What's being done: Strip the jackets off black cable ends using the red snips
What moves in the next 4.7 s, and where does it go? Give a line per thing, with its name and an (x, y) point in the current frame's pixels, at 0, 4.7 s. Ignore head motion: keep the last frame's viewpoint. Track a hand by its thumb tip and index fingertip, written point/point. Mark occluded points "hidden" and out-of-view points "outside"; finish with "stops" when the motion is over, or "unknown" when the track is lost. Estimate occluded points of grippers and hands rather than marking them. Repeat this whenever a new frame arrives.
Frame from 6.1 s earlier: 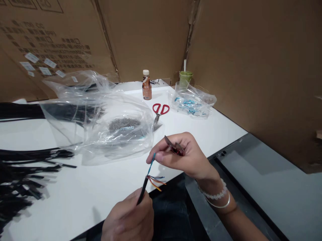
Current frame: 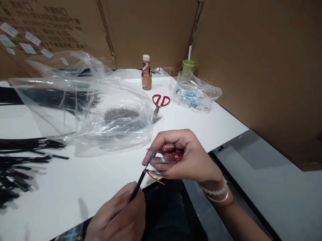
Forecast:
red snips: (170, 157) (180, 141)
left hand: (142, 189)/(95, 235) (128, 192)/(137, 183)
right hand: (151, 179)/(148, 163) (151, 163)/(148, 159)

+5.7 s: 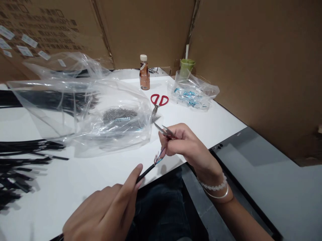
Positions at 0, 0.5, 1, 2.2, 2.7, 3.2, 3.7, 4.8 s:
black cable with colored wires: (145, 173) (138, 177) (137, 185) (143, 188) (142, 189) (131, 187) (131, 190) (136, 190)
red snips: (167, 133) (201, 132) (189, 152) (191, 169) (192, 159) (182, 137) (182, 144) (183, 157)
left hand: (132, 180)/(138, 165) (130, 180)/(144, 186) (132, 183)/(144, 201) (138, 191)/(150, 225) (135, 187)/(129, 229) (132, 184)/(102, 238) (132, 186)/outside (135, 186)/(113, 233)
right hand: (161, 152)/(170, 156) (166, 144)/(165, 147) (154, 166)/(156, 164) (157, 166)/(170, 171) (161, 159)/(179, 166) (148, 151)/(150, 152) (144, 155)/(139, 164) (147, 163)/(147, 167)

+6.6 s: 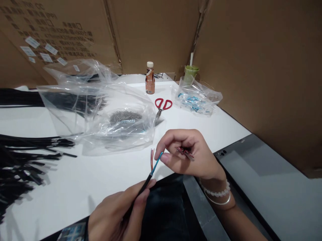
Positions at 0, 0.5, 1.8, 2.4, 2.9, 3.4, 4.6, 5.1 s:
black cable with colored wires: (145, 185) (148, 177) (137, 191) (123, 210) outside (81, 206) (37, 215) (44, 210)
red snips: (185, 153) (178, 147) (170, 206) (164, 227) (147, 182) (137, 166) hidden (115, 172)
left hand: (143, 194)/(152, 181) (144, 181)/(149, 172) (129, 208)/(134, 200) (113, 221)/(113, 229) (83, 236)/outside (80, 210)/(91, 224) (47, 207)/outside (48, 203)/outside
right hand: (157, 166)/(157, 162) (160, 166)/(161, 156) (173, 177)/(174, 188) (169, 202)/(164, 207) outside (97, 191)/(109, 185) unknown

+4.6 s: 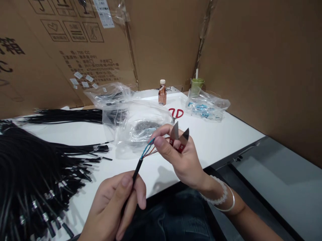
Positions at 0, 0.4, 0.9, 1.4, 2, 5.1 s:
black cable with colored wires: (137, 171) (138, 169) (129, 166) (128, 160) (112, 178) hidden
red snips: (178, 141) (178, 145) (156, 203) (162, 187) (152, 155) hidden
left hand: (131, 173)/(141, 209) (131, 171)/(138, 208) (122, 165)/(121, 202) (128, 159)/(118, 192) (110, 180)/(110, 222) unknown
right hand: (147, 146)/(152, 144) (138, 152)/(154, 149) (143, 166)/(144, 171) (143, 165)/(141, 155) (128, 165)/(142, 164) unknown

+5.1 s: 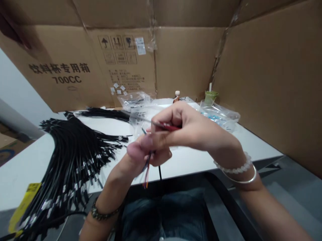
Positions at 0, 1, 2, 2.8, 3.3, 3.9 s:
black cable with colored wires: (148, 159) (156, 152) (150, 153) stops
red snips: (165, 126) (160, 136) (164, 146) (163, 150) stops
left hand: (140, 132)/(141, 153) (155, 148)/(156, 153) (149, 154)/(156, 141) (149, 152)/(158, 146) (147, 154)/(155, 143) (147, 155)/(156, 143)
right hand: (136, 154)/(158, 153) (150, 141)/(156, 147) (162, 148)/(163, 142) (161, 152)/(164, 147) (160, 150)/(165, 150) (160, 150)/(162, 148)

